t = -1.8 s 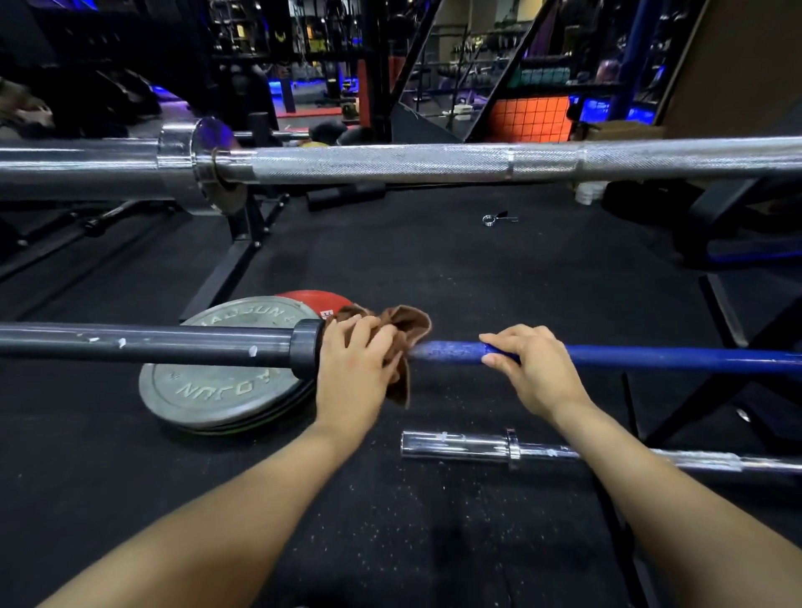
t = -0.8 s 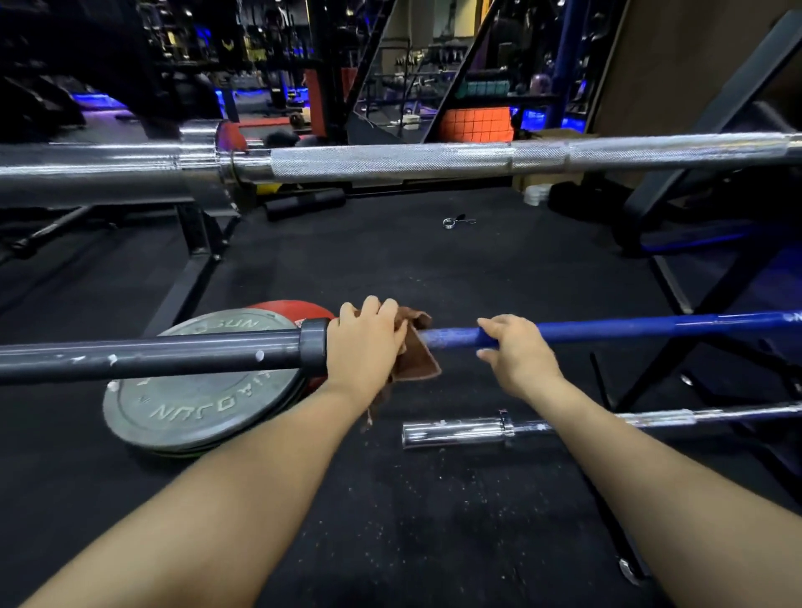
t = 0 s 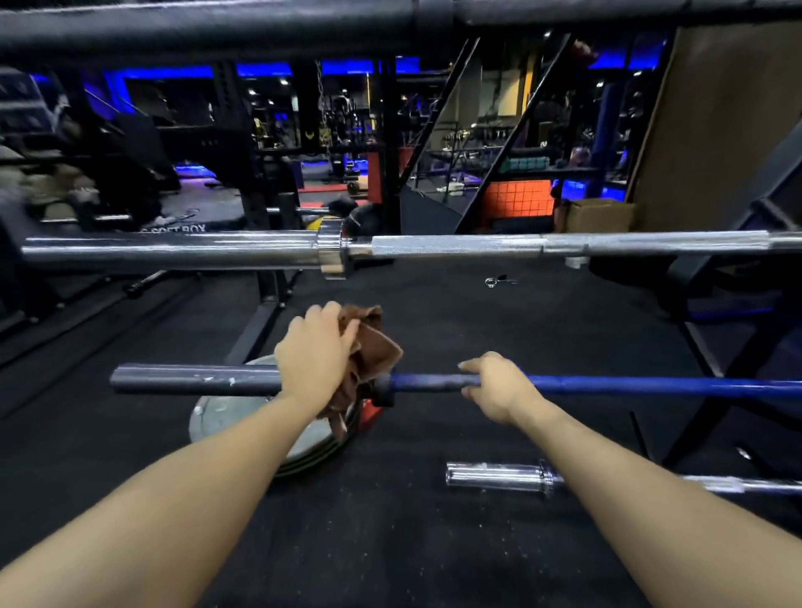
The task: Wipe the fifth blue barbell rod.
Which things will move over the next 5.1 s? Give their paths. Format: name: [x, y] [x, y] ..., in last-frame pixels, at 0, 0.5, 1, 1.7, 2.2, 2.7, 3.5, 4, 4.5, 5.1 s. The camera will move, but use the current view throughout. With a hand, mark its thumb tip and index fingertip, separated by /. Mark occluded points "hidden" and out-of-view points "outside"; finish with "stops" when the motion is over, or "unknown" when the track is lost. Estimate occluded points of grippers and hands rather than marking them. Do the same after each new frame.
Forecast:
brown towel: [361, 357] [358, 380] [353, 380] [344, 390] [346, 388] [347, 374] [333, 383] [323, 387] [294, 381] [235, 381]
left hand: [355, 318]/[335, 318] [379, 348]/[368, 365] [392, 363]/[377, 364] [362, 361]/[351, 367] [349, 365]/[348, 367] [347, 383]/[346, 372] [371, 358]/[369, 368] [373, 356]/[369, 365] [334, 355]/[329, 368] [283, 360]/[276, 370]
right hand: [461, 386]/[457, 361] [383, 408]/[392, 358] [377, 408]/[392, 371] [373, 405]/[385, 356] [374, 402]/[387, 353] [374, 406]/[385, 353] [373, 403]/[383, 353] [372, 407]/[382, 351] [375, 401]/[371, 350] [317, 391]/[317, 349]

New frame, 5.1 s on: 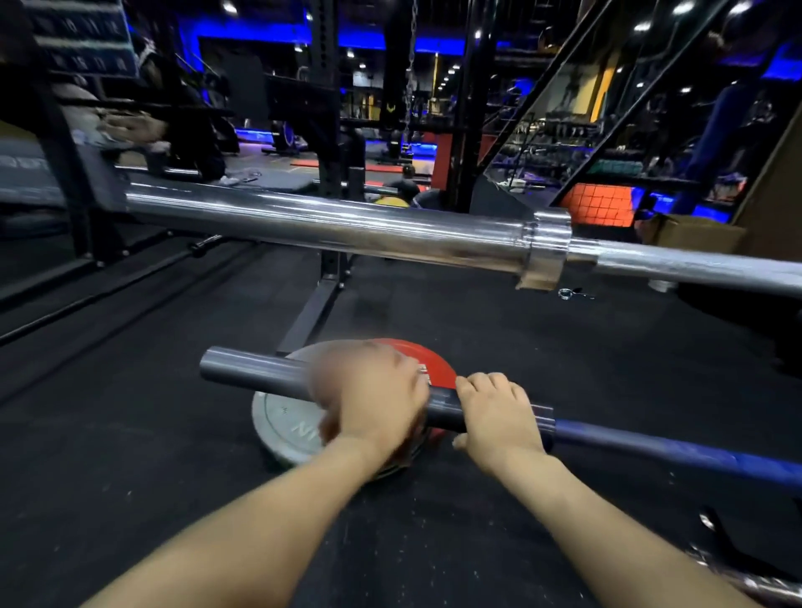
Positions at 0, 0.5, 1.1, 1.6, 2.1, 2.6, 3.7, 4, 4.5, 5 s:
brown towel: [351, 391] [300, 393] [261, 386] [263, 388] [304, 378] [434, 399] [394, 416] [459, 408] [439, 414] [425, 416]
left hand: [412, 375]/[399, 385] [320, 360]/[309, 369] [280, 334]/[279, 342] [283, 352]/[275, 358] [355, 370]/[349, 369] [494, 410]/[484, 400] [418, 372]/[400, 385] [527, 402]/[523, 389] [488, 397]/[485, 383] [465, 389]/[462, 371]
right hand: [448, 421]/[450, 366] [399, 417]/[404, 380] [394, 442]/[397, 408] [384, 404]/[390, 378] [389, 412]/[397, 366] [524, 446]/[520, 376] [514, 444]/[522, 389] [518, 445]/[519, 392] [516, 444]/[524, 392] [524, 448]/[537, 399]

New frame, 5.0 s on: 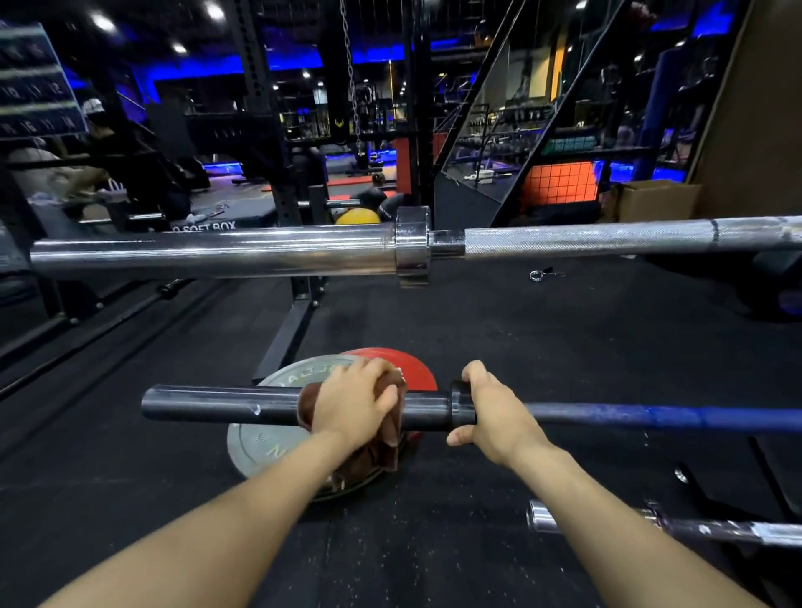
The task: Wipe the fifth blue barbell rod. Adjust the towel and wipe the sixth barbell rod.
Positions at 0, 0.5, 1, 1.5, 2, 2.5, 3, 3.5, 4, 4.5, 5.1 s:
brown towel: [360, 420] [342, 418] [408, 421] [252, 417] [236, 422] [238, 420] [226, 414] [325, 434] [396, 478] [360, 458] [367, 477]
left hand: [394, 387]/[393, 371] [362, 384]/[354, 372] [424, 383]/[414, 378] [280, 378]/[275, 377] [255, 378]/[246, 379] [246, 381]/[244, 381] [242, 379]/[236, 369] [330, 410]/[328, 380] [363, 402]/[387, 395] [329, 417]/[330, 429] [318, 466]/[331, 444]
right hand: [453, 435]/[462, 385] [449, 424]/[461, 368] [445, 389]/[455, 376] [409, 421]/[398, 389] [410, 471]/[395, 419] [347, 405]/[340, 377] [353, 404]/[344, 380] [373, 431]/[368, 392] [368, 409]/[393, 378] [392, 408]/[388, 405] [409, 403]/[396, 420]

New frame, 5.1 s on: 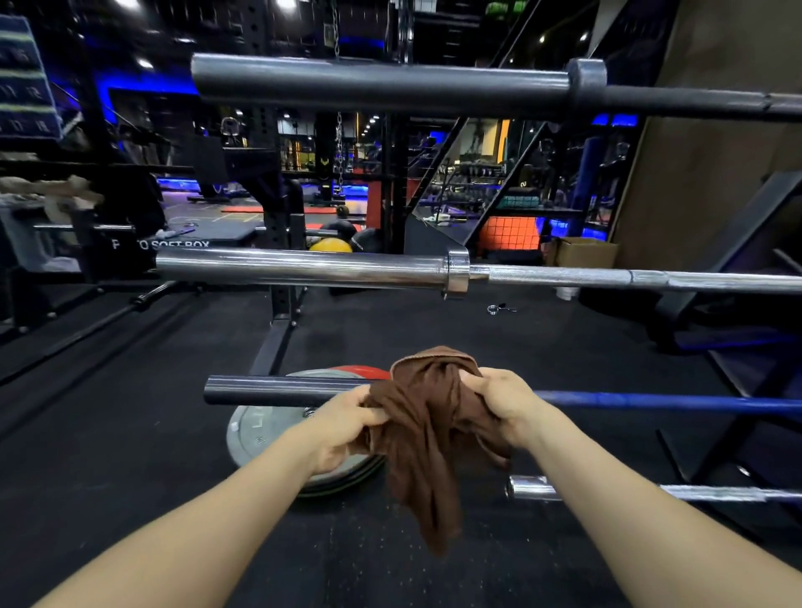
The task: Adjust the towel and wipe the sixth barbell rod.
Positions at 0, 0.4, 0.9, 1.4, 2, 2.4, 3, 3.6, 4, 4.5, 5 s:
brown towel: [429, 424] [392, 433] [376, 453] [391, 430] [390, 486] [380, 480] [389, 509] [367, 480] [375, 505] [374, 479] [397, 468]
left hand: [393, 418]/[403, 402] [349, 362]/[373, 377] [370, 353]/[393, 363] [362, 365]/[352, 376] [323, 419]/[328, 374] [302, 386]/[323, 384] [314, 431]/[309, 441] [289, 398]/[298, 401] [316, 385]/[316, 398] [307, 461]/[314, 431] [319, 415]/[341, 436]
right hand: [454, 376]/[448, 385] [434, 400]/[447, 409] [416, 450]/[411, 452] [463, 396]/[436, 393] [462, 412]/[453, 411] [463, 394]/[446, 400] [457, 428]/[451, 414] [451, 406]/[443, 415] [444, 484]/[437, 441] [463, 439]/[456, 439] [459, 398]/[437, 420]

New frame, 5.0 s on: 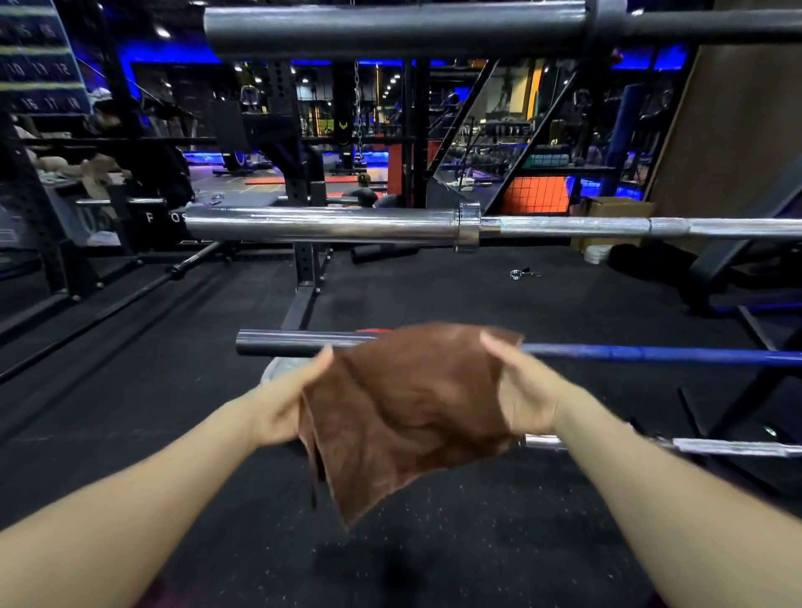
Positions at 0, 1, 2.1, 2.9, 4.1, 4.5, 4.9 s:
brown towel: [407, 404] [413, 459] [390, 400] [395, 386] [442, 335] [442, 352] [390, 353]
left hand: [336, 358]/[357, 377] [339, 420]/[342, 402] [392, 365]/[399, 352] [347, 363]/[352, 364] [380, 336]/[371, 315] [351, 357]/[353, 325] [353, 355]/[352, 327]
right hand: [465, 340]/[445, 362] [452, 412]/[469, 398] [428, 374]/[414, 379] [422, 338]/[415, 333] [457, 328]/[466, 305] [428, 331]/[440, 323] [382, 334]/[386, 324]

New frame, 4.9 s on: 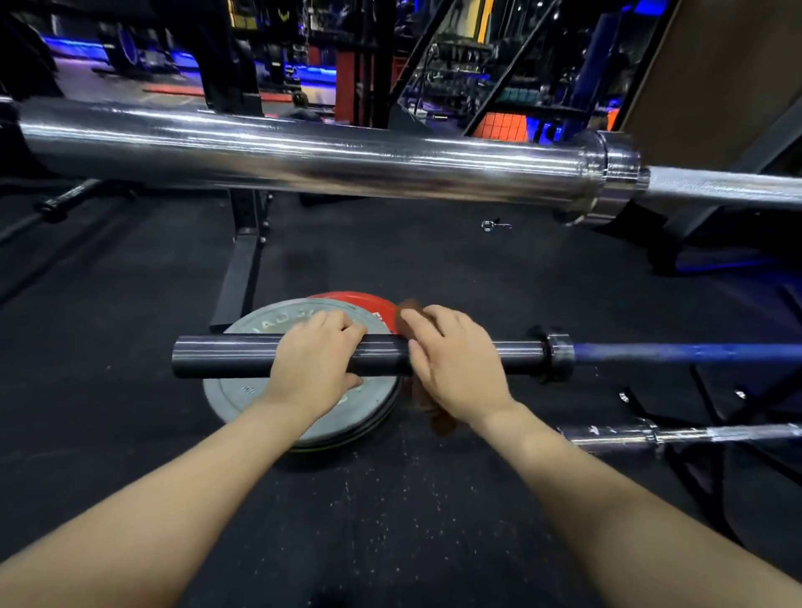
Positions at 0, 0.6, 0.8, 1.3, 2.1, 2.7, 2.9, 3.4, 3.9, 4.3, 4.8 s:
brown towel: [429, 366] [442, 367] [464, 359] [462, 352] [312, 349] [350, 359] [291, 347] [320, 361] [206, 362] [287, 352] [269, 360]
left hand: [370, 370]/[364, 325] [367, 371]/[366, 329] [367, 366]/[370, 324] [325, 358]/[331, 318] [181, 349]/[180, 361] [174, 358]/[166, 364] [171, 354]/[176, 363] [176, 354]/[194, 336] [169, 358]/[191, 333] [187, 345]/[190, 337] [185, 327]/[191, 330]
right hand: [418, 340]/[417, 320] [430, 335]/[428, 314] [444, 334]/[449, 319] [431, 337]/[447, 319] [261, 355]/[287, 326] [338, 384]/[346, 321] [251, 402]/[266, 325] [313, 389]/[317, 321] [174, 358]/[169, 292] [255, 397]/[267, 327] [243, 361]/[242, 297]

